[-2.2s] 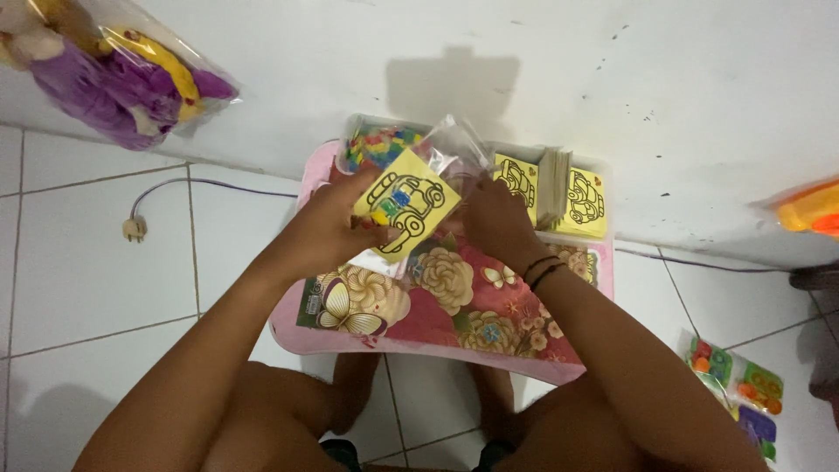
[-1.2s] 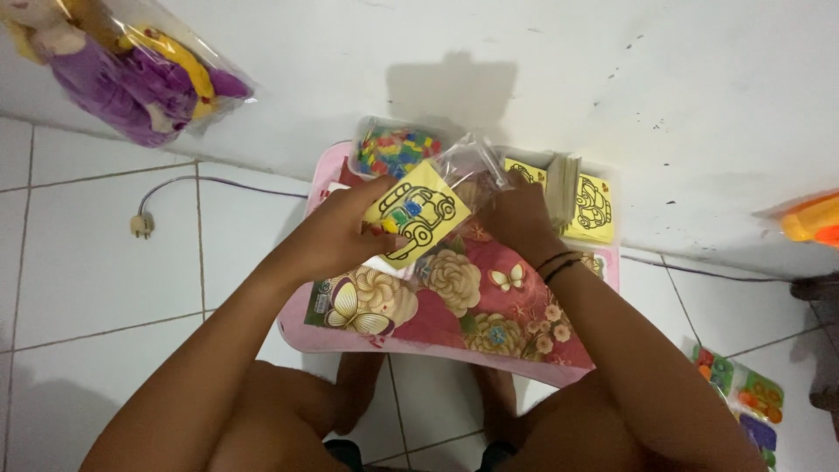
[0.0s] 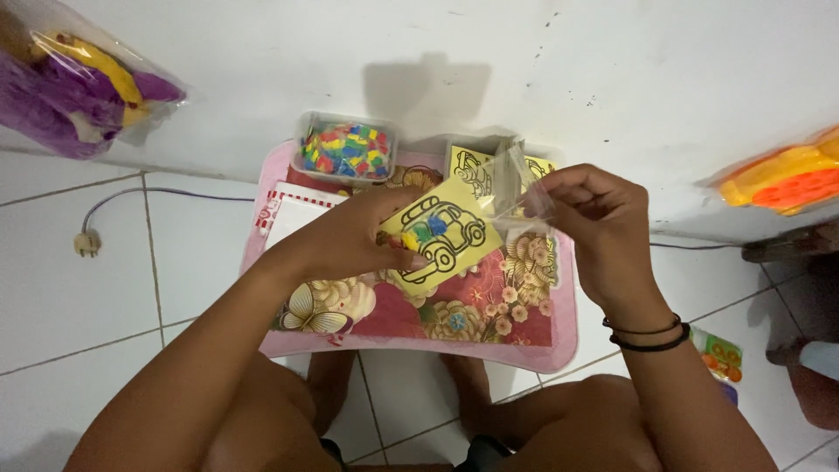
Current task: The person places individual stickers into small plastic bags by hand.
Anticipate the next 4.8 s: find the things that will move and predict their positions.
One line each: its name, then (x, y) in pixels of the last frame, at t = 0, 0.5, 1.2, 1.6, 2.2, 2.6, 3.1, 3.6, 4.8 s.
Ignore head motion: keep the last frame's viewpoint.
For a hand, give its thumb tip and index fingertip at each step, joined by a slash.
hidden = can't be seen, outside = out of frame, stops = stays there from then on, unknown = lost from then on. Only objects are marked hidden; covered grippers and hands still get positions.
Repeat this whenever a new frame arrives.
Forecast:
clear bag with yellow car sticker and colored pieces: (448, 229) (446, 238) (433, 222) (434, 223) (454, 233) (454, 215) (466, 222) (459, 226) (459, 218)
left hand: (411, 257)/(433, 200) (418, 256)/(436, 202) (408, 265)/(428, 208) (409, 269)/(426, 200) (452, 282)/(472, 236) (461, 263)/(472, 230) (434, 208)/(443, 183) (421, 200)/(438, 190) (433, 193)/(446, 173)
right hand: (533, 204)/(534, 184) (503, 220)/(496, 217) (467, 239)/(491, 199) (480, 210)/(490, 207) (496, 209)/(502, 204) (485, 214)/(487, 206) (503, 194)/(497, 204) (495, 203)/(487, 202) (492, 215)/(496, 184)

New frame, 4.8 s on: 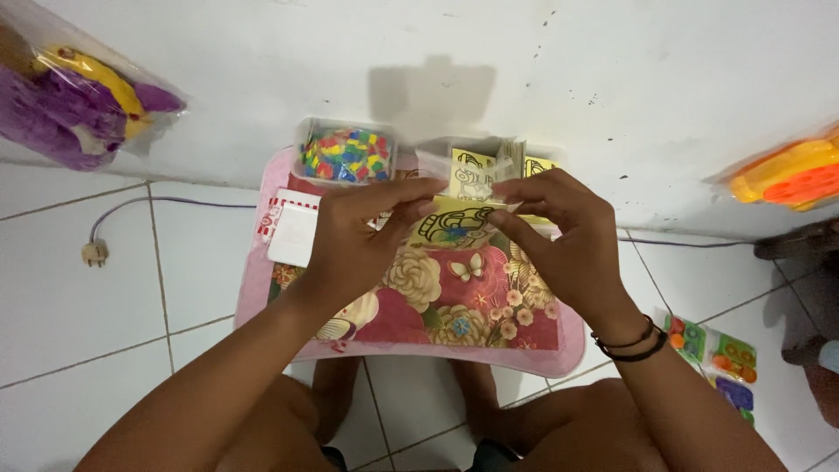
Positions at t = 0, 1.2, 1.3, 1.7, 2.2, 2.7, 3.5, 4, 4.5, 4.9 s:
clear bag with yellow car sticker and colored pieces: (459, 220) (478, 247) (479, 249) (478, 243) (481, 242) (460, 226) (471, 232) (471, 236) (478, 224) (496, 209)
left hand: (431, 196)/(443, 175) (441, 219)/(452, 176) (448, 234)/(447, 174) (425, 229)/(436, 177) (455, 243)/(468, 230) (440, 217)/(451, 224) (429, 220)/(438, 210) (435, 219)/(438, 170) (440, 213)/(435, 164) (455, 247)/(452, 179)
right hand: (492, 217)/(496, 186) (514, 214)/(516, 200) (513, 211)/(515, 199) (515, 208)/(518, 194) (509, 207)/(515, 203) (498, 214)/(468, 204) (496, 225)/(483, 180) (501, 226)/(497, 167) (513, 209)/(523, 167) (533, 198)/(542, 160)

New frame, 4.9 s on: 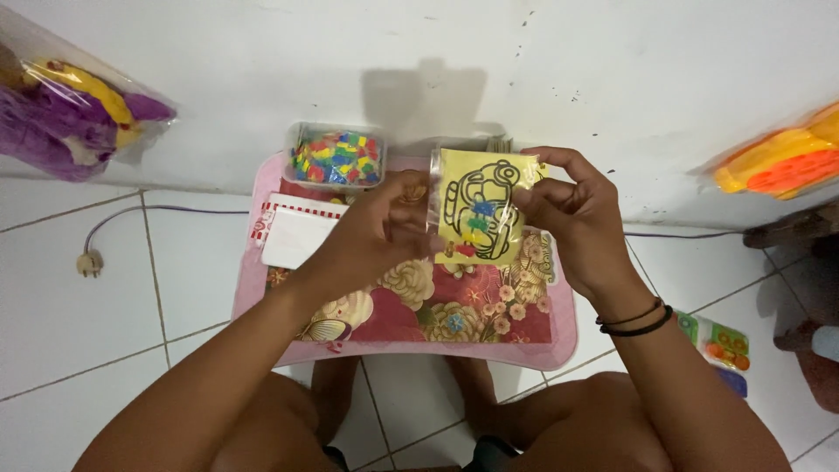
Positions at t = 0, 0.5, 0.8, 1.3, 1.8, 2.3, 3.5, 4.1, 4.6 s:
clear bag with yellow car sticker and colored pieces: (480, 207) (486, 209) (477, 216) (475, 213) (470, 209) (515, 196) (604, 245) (578, 264) (543, 252)
left hand: (441, 245)/(437, 179) (434, 236)/(438, 197) (430, 217)/(419, 169) (423, 212)/(436, 186) (421, 205)/(433, 181) (451, 220)/(469, 197) (558, 284)/(586, 255) (577, 260)/(593, 243) (583, 251)/(591, 243)
right hand: (516, 195)/(523, 158) (522, 198)/(533, 159) (509, 205)/(520, 165) (514, 200)/(521, 162) (514, 205)/(508, 194) (561, 194)/(558, 195) (637, 243)/(626, 253) (596, 265)/(591, 271) (560, 254)/(560, 257)

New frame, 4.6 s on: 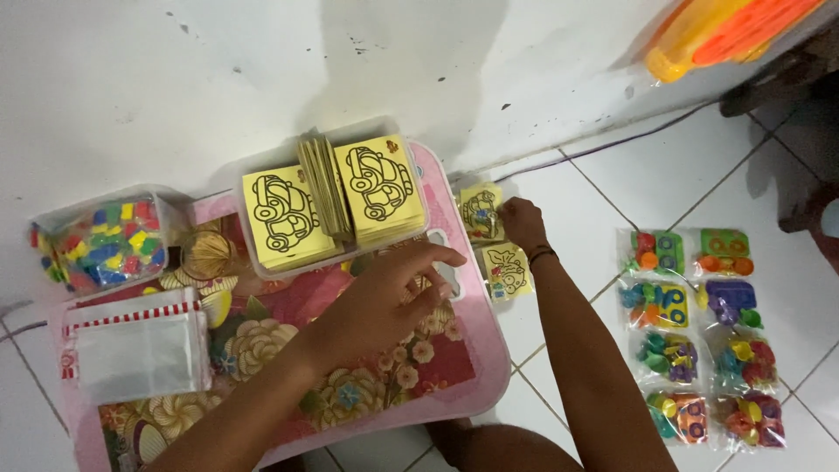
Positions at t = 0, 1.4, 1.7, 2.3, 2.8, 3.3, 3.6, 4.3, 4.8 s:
left hand: (445, 288)/(464, 260) outside/(159, 427) (126, 419)/(150, 361) (103, 447)/(133, 412) (103, 442)/(146, 392) (94, 455)/(132, 399) (98, 456)/(132, 397) (110, 445)/(139, 398) (99, 430)/(125, 397)
right hand: (500, 210)/(504, 211) (248, 378)/(261, 342) (238, 355)/(259, 335) (288, 320)/(272, 288) (233, 332)/(233, 295) (286, 319)/(272, 274) (263, 327)/(252, 287) (245, 325)/(229, 288) (193, 333)/(200, 298)

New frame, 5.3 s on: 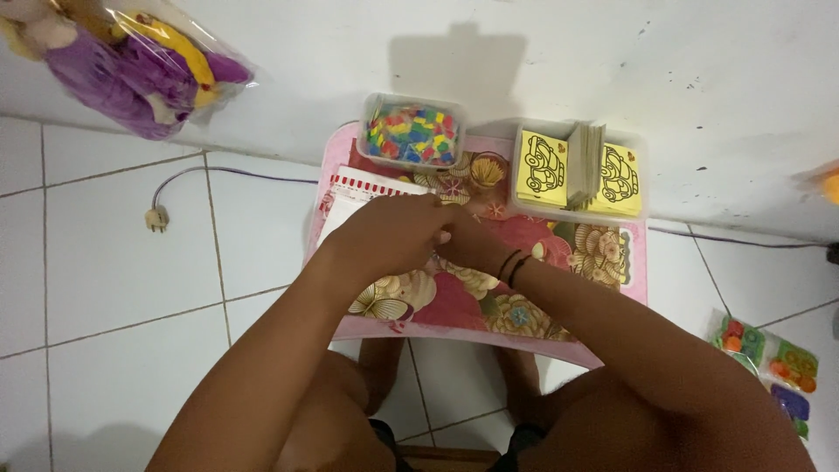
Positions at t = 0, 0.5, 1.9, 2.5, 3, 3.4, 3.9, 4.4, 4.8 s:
small clear plastic bag: (374, 216) (372, 217) (499, 196) (553, 203) (568, 219) (562, 222) (559, 219) (544, 218) (517, 214)
left hand: (441, 240)/(450, 229) (440, 240)/(439, 236) (514, 215)/(489, 129) (532, 210)/(544, 127) (568, 239)/(573, 156) (555, 214)/(558, 211) (549, 213)/(550, 207) (524, 226)/(535, 186) (509, 227)/(519, 179)
right hand: (431, 245)/(429, 230) (436, 246)/(432, 241) (541, 198)/(546, 132) (619, 188)/(633, 133) (598, 218)/(614, 154) (596, 213)/(597, 177) (600, 216)/(589, 193) (603, 200)/(590, 197) (591, 168)/(588, 153)

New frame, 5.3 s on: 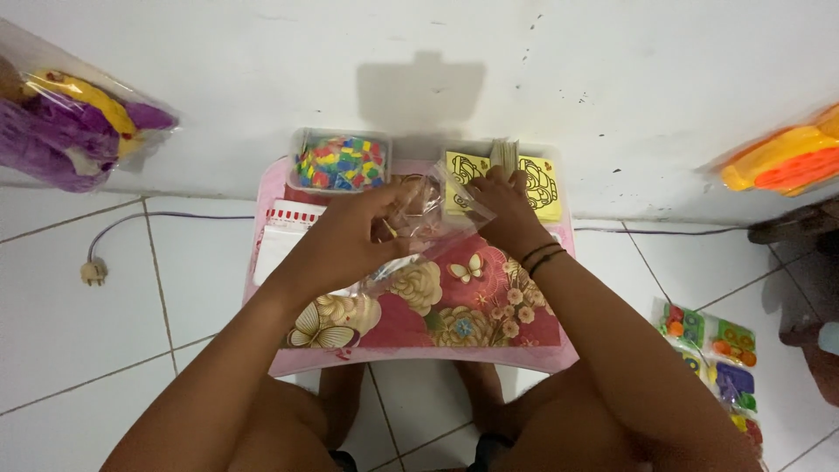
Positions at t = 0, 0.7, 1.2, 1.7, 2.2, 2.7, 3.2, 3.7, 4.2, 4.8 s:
small clear plastic bag: (422, 229) (402, 236) (413, 252) (424, 247) (425, 245) (418, 242) (419, 240) (441, 245) (456, 235) (458, 241)
yellow car sticker card: (537, 186) (513, 177) (475, 178) (510, 173) (507, 180) (498, 193) (502, 200) (482, 222) (484, 227) (470, 240)
left hand: (411, 243)/(418, 197) (396, 247)/(402, 205) (410, 263)/(416, 219) (416, 262)/(422, 225) (421, 254)/(421, 222) (424, 245)/(420, 213) (425, 248)/(427, 208) (433, 249)/(445, 206) (452, 245)/(459, 222) (461, 237)/(472, 233)
right hand: (475, 214)/(471, 198) (491, 182)/(483, 167) (536, 175)/(511, 144) (558, 168)/(570, 146) (547, 176)/(560, 151) (535, 187)/(541, 160) (543, 188)/(546, 162) (510, 207)/(519, 168) (500, 209)/(502, 182) (508, 199)/(490, 204)

